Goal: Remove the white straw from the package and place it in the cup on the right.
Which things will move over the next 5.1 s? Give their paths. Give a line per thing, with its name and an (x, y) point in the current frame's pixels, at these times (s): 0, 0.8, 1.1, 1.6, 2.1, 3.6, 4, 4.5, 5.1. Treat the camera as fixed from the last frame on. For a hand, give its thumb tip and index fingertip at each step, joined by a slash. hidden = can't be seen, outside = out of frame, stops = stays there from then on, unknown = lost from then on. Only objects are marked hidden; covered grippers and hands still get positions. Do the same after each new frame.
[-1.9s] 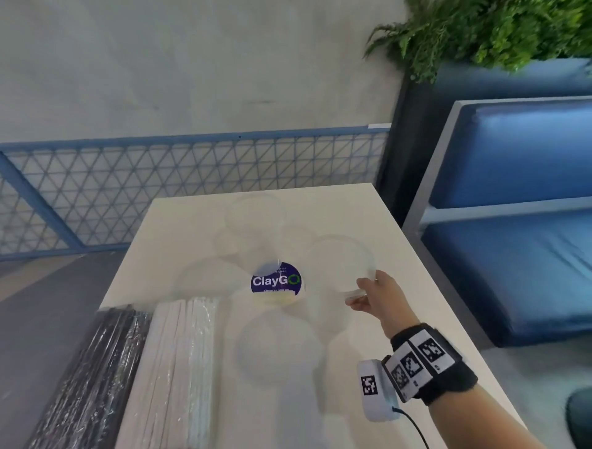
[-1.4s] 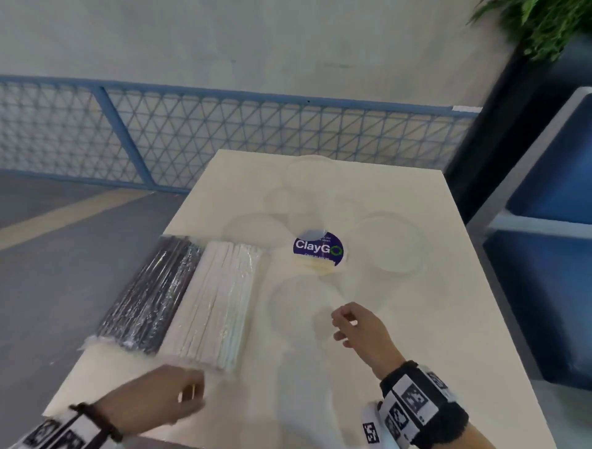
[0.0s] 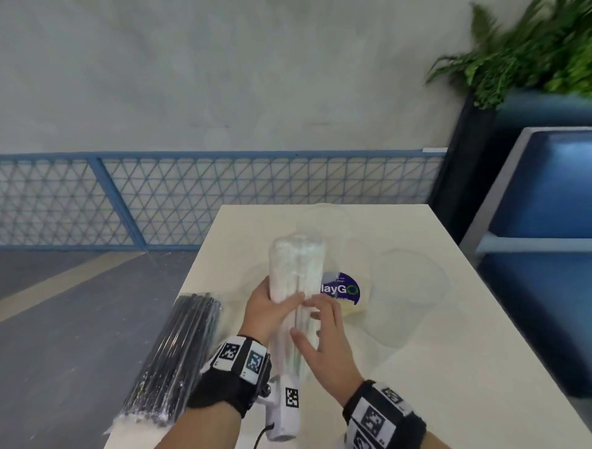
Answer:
plastic package of white straws: (295, 310) (297, 320) (296, 320) (300, 315) (307, 306) (304, 303) (303, 302) (303, 311) (304, 308)
left hand: (303, 295)/(293, 281) (302, 307)/(289, 288) (306, 303)/(289, 285) (313, 298)/(296, 284) (316, 307)/(306, 285) (318, 306)/(305, 278) (318, 305)/(303, 269) (320, 316)/(310, 281) (314, 303)/(301, 275)
right hand: (290, 328)/(300, 304) (321, 272)/(323, 261) (323, 265)/(321, 266) (327, 244)/(324, 241) (310, 235)/(301, 212) (295, 274)/(304, 254) (293, 280)/(290, 254) (292, 293)/(291, 269) (303, 265)/(310, 247)

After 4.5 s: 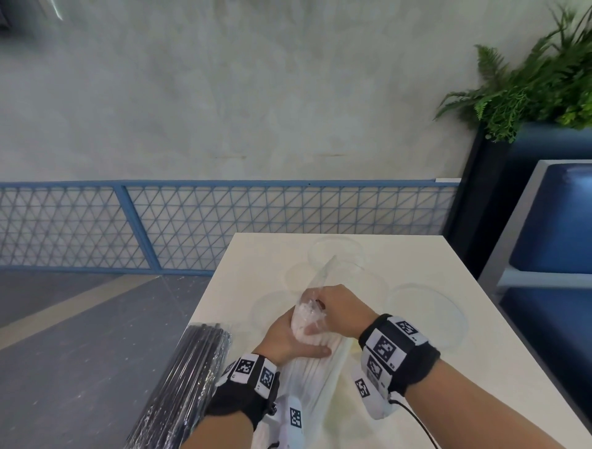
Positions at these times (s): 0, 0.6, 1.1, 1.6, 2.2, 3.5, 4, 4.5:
plastic package of white straws: (313, 348) (314, 346) (312, 343) (310, 340) (313, 337) (311, 338) (314, 335) (314, 334)
bunch of white straws: hidden (321, 290) (321, 283) (323, 279) (335, 267) (340, 252) (344, 242) (360, 227)
left hand: (330, 355)/(321, 316) (324, 341)/(311, 309) (325, 338)/(309, 303) (332, 335)/(310, 299) (334, 333)/(312, 293) (332, 334)/(311, 292) (333, 331)/(311, 294) (334, 328)/(312, 293)
right hand: (301, 329)/(301, 303) (313, 300)/(320, 281) (311, 287)/(318, 273) (312, 269)/(315, 263) (320, 258)/(323, 253) (313, 269)/(316, 270) (313, 270)/(317, 267) (327, 253)/(328, 255)

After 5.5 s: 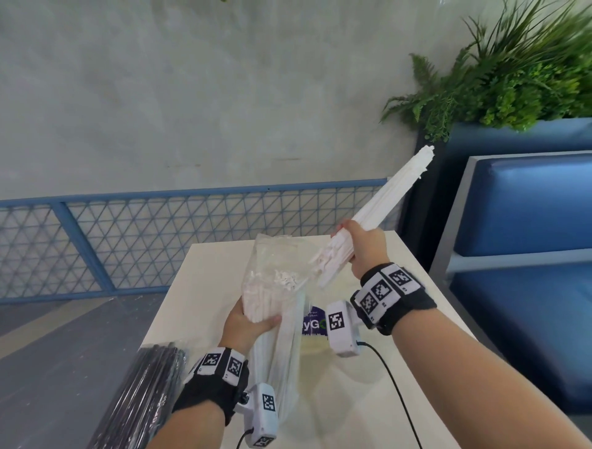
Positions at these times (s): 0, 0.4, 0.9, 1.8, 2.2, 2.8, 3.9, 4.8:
plastic package of white straws: (276, 329) (288, 327) (301, 327) (282, 319) (277, 320) (277, 317) (281, 316) (284, 317)
bunch of white straws: (375, 213) (419, 185) (371, 262) (367, 286) stops
left hand: (282, 318)/(263, 297) (294, 316)/(276, 294) (307, 317)/(290, 295) (294, 325)/(277, 290) (294, 326)/(269, 286) (294, 318)/(265, 282) (297, 315)/(277, 283) (304, 319)/(282, 286)
right hand: (341, 222)/(340, 227) (381, 208)/(387, 206) (351, 267)/(359, 262) (302, 288)/(298, 291) (301, 288)/(290, 291) (308, 291)/(309, 286) (292, 300)/(289, 271) (290, 298)/(304, 285)

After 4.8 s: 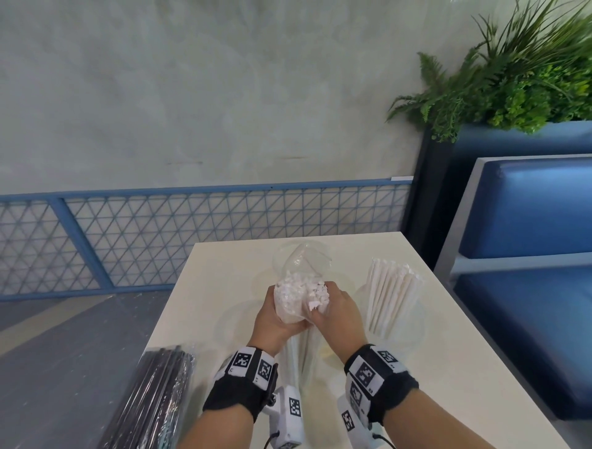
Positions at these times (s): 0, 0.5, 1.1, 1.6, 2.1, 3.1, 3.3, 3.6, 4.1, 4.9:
plastic package of white straws: (297, 322) (303, 322) (306, 320) (307, 316) (310, 318) (314, 319) (309, 317) (317, 316) (323, 318) (317, 328)
bunch of white straws: (317, 298) (336, 280) (347, 266) (357, 249) (393, 235) (481, 223) (506, 227) (421, 257) (398, 290) (407, 291)
left hand: (319, 324)/(294, 289) (320, 324)/(297, 289) (327, 323)/(302, 285) (323, 321)/(302, 288) (326, 323)/(302, 288) (324, 318)/(303, 287) (322, 312)/(295, 285) (330, 312)/(305, 285) (334, 317)/(312, 288) (331, 323)/(314, 295)
right hand: (304, 302)/(317, 289) (325, 258)/(337, 249) (323, 269)/(328, 266) (327, 264)/(336, 258) (356, 243)/(357, 245) (432, 221)/(440, 222) (459, 221)/(472, 223) (387, 260)/(396, 258) (375, 284)/(398, 266) (329, 285)/(324, 269)

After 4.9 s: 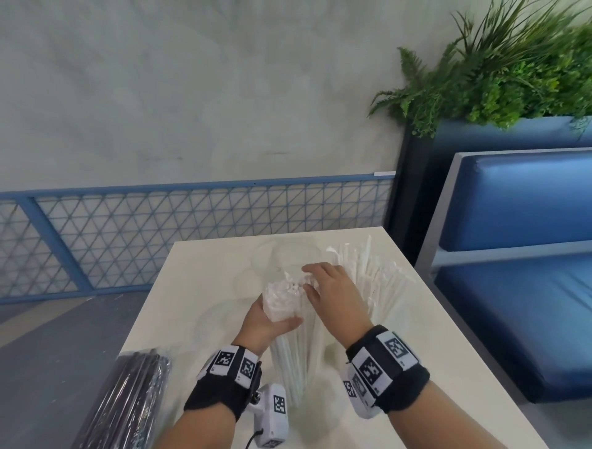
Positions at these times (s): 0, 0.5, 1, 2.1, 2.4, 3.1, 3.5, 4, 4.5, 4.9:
plastic package of white straws: (293, 326) (288, 329) (285, 330) (282, 325) (283, 325) (283, 323) (286, 325) (288, 323) (284, 314) (297, 321)
bunch of white straws: hidden (308, 297) (308, 303) (325, 282) (320, 292) (336, 270) (339, 274) (369, 262) (424, 237) (379, 265)
left hand: (306, 321)/(291, 293) (298, 325)/(286, 294) (301, 325)/(289, 293) (303, 322)/(288, 297) (303, 321)/(291, 295) (299, 320)/(286, 296) (303, 324)/(294, 299) (303, 323)/(293, 298) (293, 309)/(280, 291) (308, 317)/(292, 294)
right hand: (304, 282)/(300, 267) (296, 312)/(300, 279) (291, 311)/(301, 288) (315, 256)/(322, 250) (301, 294)/(309, 278) (325, 255)/(331, 250) (326, 263)/(336, 260) (369, 238)/(374, 238) (420, 213)/(432, 211) (365, 257)/(376, 247)

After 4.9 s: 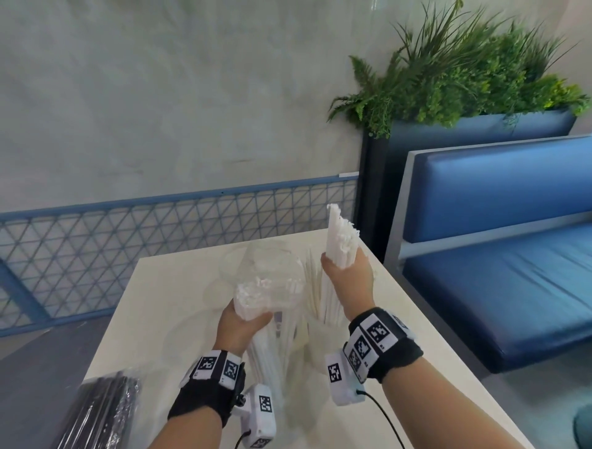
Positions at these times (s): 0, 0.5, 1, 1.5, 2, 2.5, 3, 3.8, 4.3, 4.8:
plastic package of white straws: (266, 322) (266, 322) (268, 325) (267, 325) (266, 327) (267, 325) (263, 322) (266, 324) (264, 332) (266, 338)
bunch of white straws: (339, 259) (341, 268) (351, 276) (340, 274) (343, 259) (336, 266) (327, 262) (338, 265) (341, 275) (341, 275)
left hand: (277, 317)/(261, 296) (275, 316)/(260, 295) (276, 317)/(261, 297) (275, 317)/(262, 298) (273, 318)/(260, 297) (274, 319)/(260, 298) (269, 316)/(256, 296) (274, 318)/(260, 297) (270, 322)/(258, 298) (277, 336)/(270, 304)
right hand: (325, 253)/(335, 243) (332, 250)/(346, 223) (336, 264)/(385, 240) (313, 300)/(348, 251) (331, 264)/(339, 248) (329, 258)/(339, 245) (299, 281)/(342, 239) (321, 259)/(351, 238) (279, 293)/(279, 277) (268, 319)/(268, 289)

